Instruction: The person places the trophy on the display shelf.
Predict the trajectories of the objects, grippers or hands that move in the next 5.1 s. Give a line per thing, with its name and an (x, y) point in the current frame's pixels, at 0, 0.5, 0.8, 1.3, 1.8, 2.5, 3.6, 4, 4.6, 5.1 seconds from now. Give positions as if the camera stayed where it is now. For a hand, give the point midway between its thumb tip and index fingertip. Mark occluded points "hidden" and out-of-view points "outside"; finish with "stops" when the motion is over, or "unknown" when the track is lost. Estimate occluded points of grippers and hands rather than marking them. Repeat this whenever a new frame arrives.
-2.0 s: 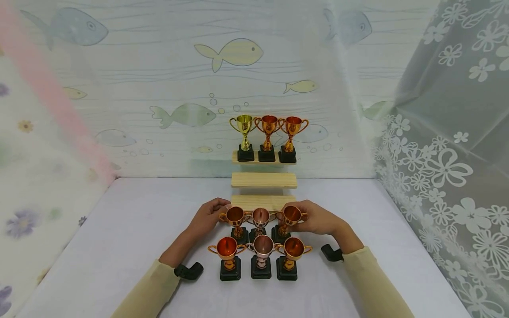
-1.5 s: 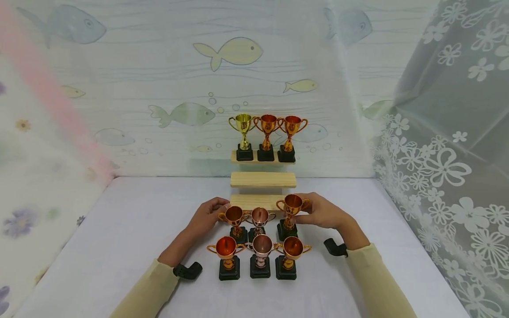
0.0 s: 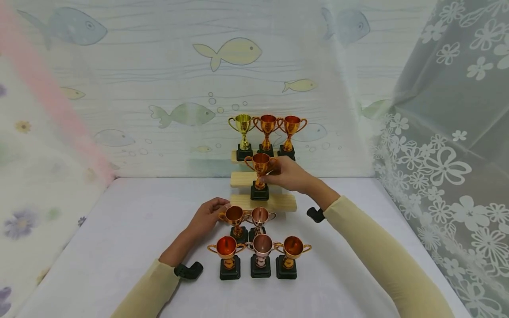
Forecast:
orange-gold trophy: (260, 174) (249, 169) (244, 165) (240, 164) stops
right hand: (256, 177) (245, 171) (241, 168) (238, 168) (237, 167) (238, 166) (265, 177) (278, 192) (292, 230) (291, 250)

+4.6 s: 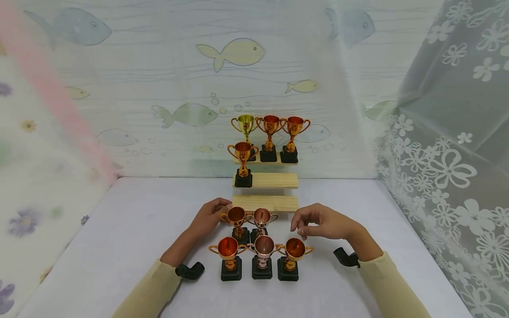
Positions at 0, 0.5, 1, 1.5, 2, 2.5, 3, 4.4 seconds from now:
orange-gold trophy: (292, 258) (292, 258) (292, 258) (292, 258) (292, 258) (297, 249) (300, 237) (284, 177)
right hand: (294, 231) (293, 251) (291, 258) (290, 260) (288, 261) (294, 252) (294, 237) (280, 179)

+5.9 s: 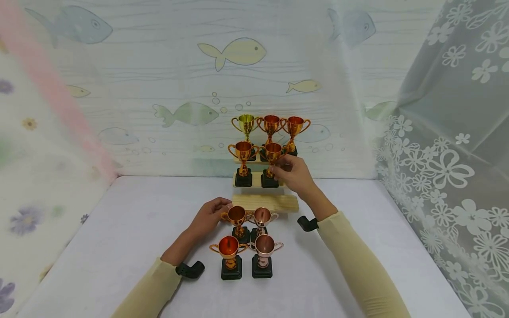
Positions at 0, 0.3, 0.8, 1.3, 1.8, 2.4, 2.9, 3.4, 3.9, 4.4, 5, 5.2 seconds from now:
rose-silver trophy: (261, 223) (261, 223) (261, 223) (261, 223) (261, 223) (261, 223) (261, 223) (265, 220) (272, 215) (281, 206) (287, 195) (290, 189)
right hand: (269, 167) (268, 167) (273, 164) (278, 180) (271, 203) (262, 228) (260, 230) (264, 226) (270, 221) (278, 211) (283, 198) (286, 192)

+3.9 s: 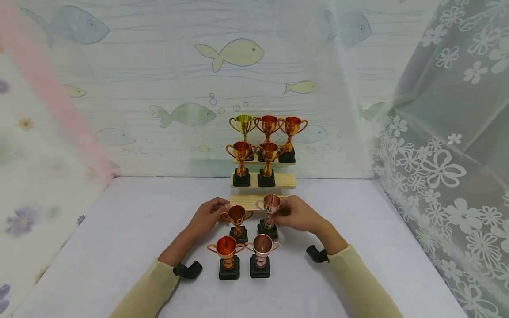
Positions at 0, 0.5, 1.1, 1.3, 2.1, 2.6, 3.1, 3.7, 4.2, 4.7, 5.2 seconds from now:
rose-silver trophy: (270, 215) (278, 206) (284, 194) (288, 188) (294, 169) (294, 166) stops
right hand: (268, 220) (275, 210) (281, 198) (284, 192) (290, 174) (290, 170) (287, 169) (290, 169) (294, 176) (287, 190) (277, 215)

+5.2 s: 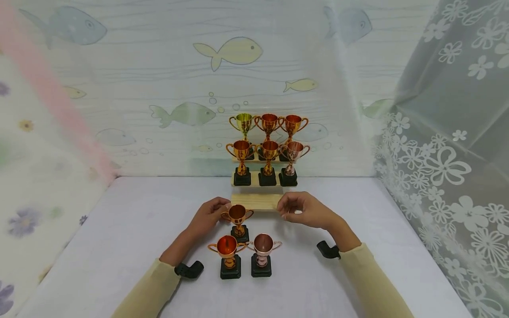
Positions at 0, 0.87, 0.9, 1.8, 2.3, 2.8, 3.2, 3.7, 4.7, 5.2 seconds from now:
rose-silver trophy: (262, 254) (262, 254) (262, 254) (263, 254) (263, 253) (268, 242) (269, 230) (273, 215) (261, 188) (251, 183)
right hand: (278, 214) (263, 255) (262, 256) (259, 256) (259, 255) (262, 244) (266, 232) (270, 217) (257, 192) (246, 187)

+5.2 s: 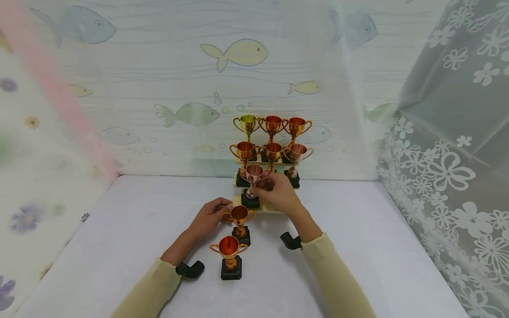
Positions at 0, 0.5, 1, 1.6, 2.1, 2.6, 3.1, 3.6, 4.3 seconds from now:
right hand: (249, 189) (243, 188) (242, 189) (242, 188) (248, 190) (250, 204) (241, 222) (234, 226) (240, 224)

